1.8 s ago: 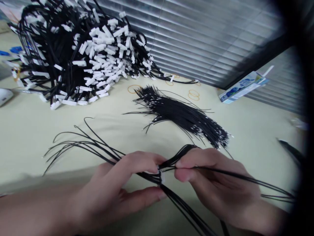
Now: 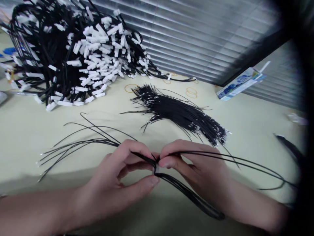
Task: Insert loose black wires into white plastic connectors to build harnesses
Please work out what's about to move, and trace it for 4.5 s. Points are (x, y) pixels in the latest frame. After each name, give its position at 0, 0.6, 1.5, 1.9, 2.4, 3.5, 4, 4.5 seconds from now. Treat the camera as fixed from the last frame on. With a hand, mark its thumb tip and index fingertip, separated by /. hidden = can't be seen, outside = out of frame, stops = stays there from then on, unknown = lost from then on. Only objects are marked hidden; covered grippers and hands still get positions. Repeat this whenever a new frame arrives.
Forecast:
black wire harness with white connectors: (156, 169) (157, 169) (157, 169) (154, 164) (153, 159) (155, 165) (155, 166) (154, 168)
pair of thin black wires: (255, 165) (246, 169) (248, 190) (236, 203) (250, 180) (224, 186) (221, 175) (208, 160)
left hand: (152, 179)/(155, 160) (151, 179)/(156, 158) (150, 175)/(153, 158) (152, 169)/(148, 157) (149, 165)/(145, 152) (150, 172)/(150, 158) stops
right hand: (161, 161)/(159, 161) (171, 166)/(159, 158) (172, 167)/(160, 166) (168, 160)/(159, 167) (171, 155)/(170, 156) (168, 160)/(165, 163) (167, 163)/(161, 164) unknown

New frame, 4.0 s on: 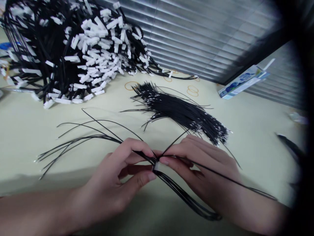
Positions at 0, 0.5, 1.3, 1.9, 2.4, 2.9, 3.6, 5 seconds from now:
black wire harness with white connectors: (156, 167) (155, 168) (159, 173) (158, 174) (159, 174) (158, 174) (157, 174) hidden
pair of thin black wires: (226, 177) (212, 161) (196, 142) (193, 150) (210, 158) (202, 160) hidden hidden
thin black wire: hidden hidden hidden (176, 123) (201, 118) hidden (236, 150) hidden
left hand: (150, 171)/(151, 158) (152, 170)/(152, 158) (154, 178)/(156, 167) (155, 181)/(156, 168) (153, 180)/(156, 168) (153, 179)/(155, 165) (149, 184)/(155, 167) unknown

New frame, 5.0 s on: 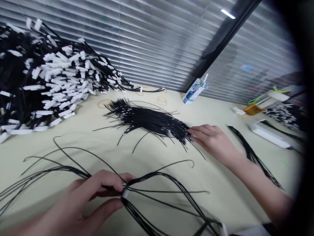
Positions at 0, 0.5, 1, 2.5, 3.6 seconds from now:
thin black wire: hidden (164, 125) (240, 90) (156, 161) (158, 154)
right hand: (195, 138)/(190, 132) (195, 135)/(193, 139) (221, 117)/(214, 125) (128, 185)/(129, 185) (126, 181)/(126, 186)

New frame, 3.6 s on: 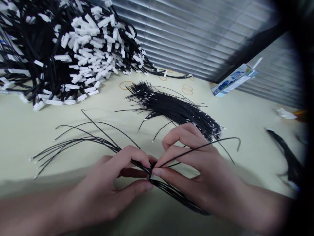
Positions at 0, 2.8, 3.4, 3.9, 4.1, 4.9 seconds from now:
black wire harness with white connectors: (151, 175) (153, 168) (153, 171) (152, 172) (152, 171) (149, 170)
thin black wire: hidden (302, 166) (192, 139) (185, 140) (185, 139) (182, 139)
left hand: (144, 182)/(151, 170) (148, 177)/(155, 181) (148, 179)/(150, 187) (145, 179)/(152, 187) (146, 179)/(153, 186) (151, 178)/(139, 172)
right hand: (157, 168)/(157, 173) (262, 180)/(246, 145) (167, 169)/(165, 170) (162, 170)/(165, 176) (162, 169)/(163, 175) (160, 170)/(169, 178)

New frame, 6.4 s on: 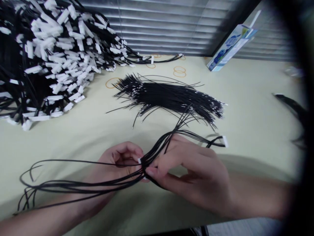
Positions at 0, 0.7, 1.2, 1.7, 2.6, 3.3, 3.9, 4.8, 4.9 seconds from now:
black wire harness with white connectors: (143, 168) (142, 180) (142, 184) (142, 187) (144, 176) (143, 176) (144, 177) (143, 184) (141, 181)
thin black wire: (174, 131) (166, 137) hidden hidden hidden hidden hidden hidden hidden
thin black wire: hidden hidden (181, 104) (214, 90) (243, 172) (231, 192) (222, 187) hidden hidden
left hand: (149, 167)/(143, 160) (146, 180)/(145, 165) unknown
right hand: (152, 169)/(160, 180) (199, 121)/(184, 108) (217, 117)/(215, 118) (265, 94)/(247, 98) (157, 178)/(156, 179) (165, 180)/(153, 186) (172, 173)/(155, 184) (214, 81)/(199, 84) (224, 86)/(211, 86)

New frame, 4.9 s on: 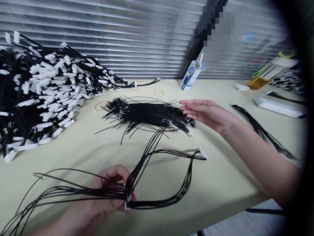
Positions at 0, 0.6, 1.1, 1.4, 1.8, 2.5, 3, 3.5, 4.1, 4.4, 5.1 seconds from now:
black wire harness with white connectors: (126, 195) (127, 195) (128, 191) (128, 191) (127, 191) (125, 189) (126, 190) stops
thin black wire: hidden hidden (187, 114) (164, 149) (161, 149) (166, 159) (181, 189) (183, 186) (183, 183) (185, 188) (182, 174)
left hand: (124, 198)/(127, 175) (128, 198)/(130, 179) (128, 198)/(129, 178) (127, 198)/(128, 177) (128, 193)/(126, 178) (128, 192)/(125, 178) (129, 187)/(127, 180) (130, 194)/(127, 179) (129, 190)/(128, 179) (128, 189)/(126, 180) (130, 192)/(127, 180)

